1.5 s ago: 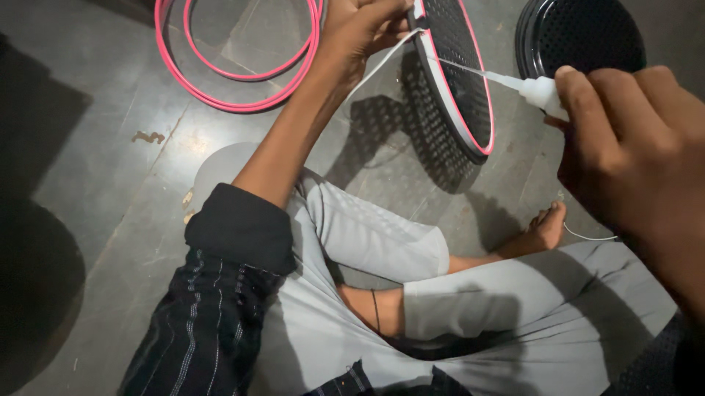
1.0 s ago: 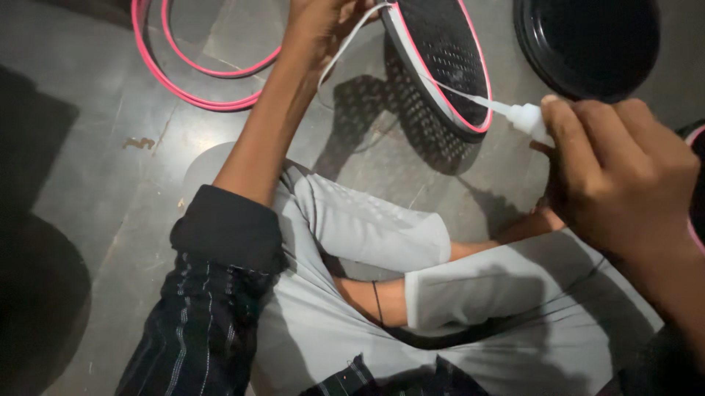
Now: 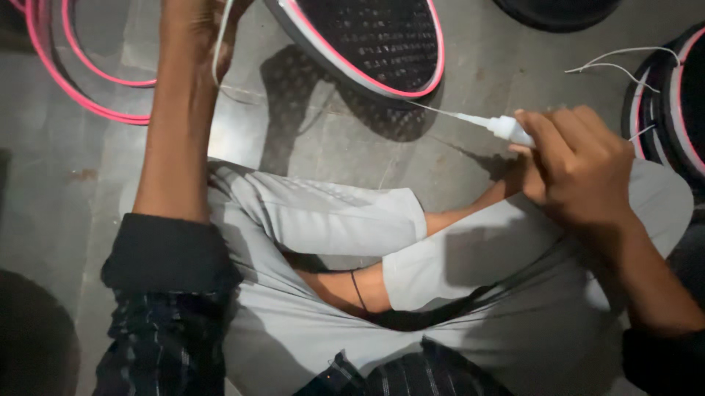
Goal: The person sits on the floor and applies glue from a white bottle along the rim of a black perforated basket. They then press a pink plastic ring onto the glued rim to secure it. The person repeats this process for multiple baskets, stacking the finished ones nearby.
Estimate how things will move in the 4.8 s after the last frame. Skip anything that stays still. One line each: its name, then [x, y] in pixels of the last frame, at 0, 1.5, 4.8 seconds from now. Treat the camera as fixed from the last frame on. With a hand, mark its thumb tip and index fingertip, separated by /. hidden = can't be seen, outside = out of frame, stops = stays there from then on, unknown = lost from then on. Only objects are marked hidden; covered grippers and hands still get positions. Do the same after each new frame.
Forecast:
white glue bottle: [513, 130] [506, 12] outside
black perforated basket with pink rim: [361, 24] [312, 22] outside
right hand: [519, 143]/[523, 117] [517, 23]/[513, 6] outside

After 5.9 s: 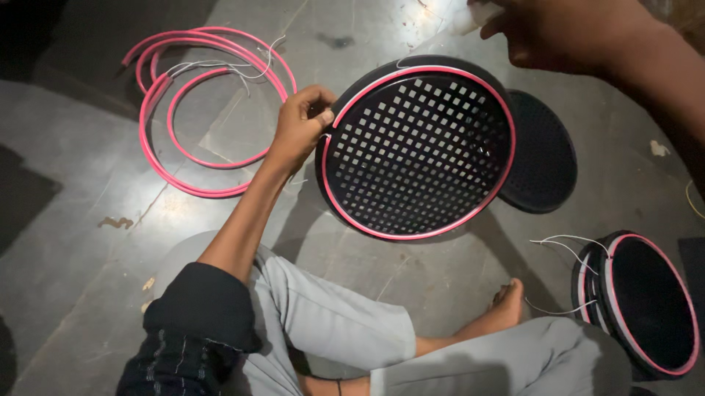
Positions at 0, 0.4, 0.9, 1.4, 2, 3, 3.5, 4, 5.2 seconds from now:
white glue bottle: [474, 15] [438, 34] [398, 64] [387, 86] [403, 107] [480, 191] [466, 180] stops
black perforated basket with pink rim: [416, 150] [405, 149] [393, 149] [384, 147] [383, 150] [400, 160] [399, 171] [630, 212] [683, 283]
left hand: [331, 117]/[337, 112] [328, 116]/[334, 110] [327, 115]/[336, 108] [331, 111]/[337, 107] [330, 109]/[335, 107] [313, 113]/[312, 120] [316, 121]/[312, 135] unknown
right hand: [522, 37]/[489, 25] [462, 45]/[443, 23] [432, 69]/[412, 47] [419, 87]/[398, 63] [423, 107]/[411, 86] [468, 196]/[488, 192] [436, 227]/[433, 226] [663, 305]/[656, 285] [671, 355]/[673, 360]

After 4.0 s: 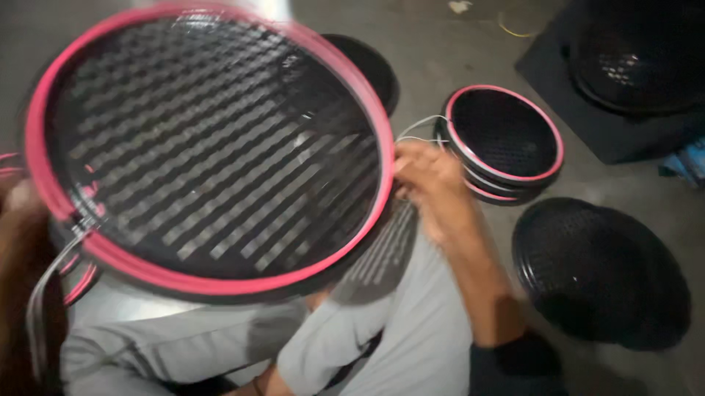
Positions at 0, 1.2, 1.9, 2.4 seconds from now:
black perforated basket with pink rim: [209, 148] [495, 113] [388, 116] [388, 116]
right hand: [400, 168]/[394, 154] [542, 168]/[546, 170] [409, 100]/[406, 101] [348, 100]/[369, 99]

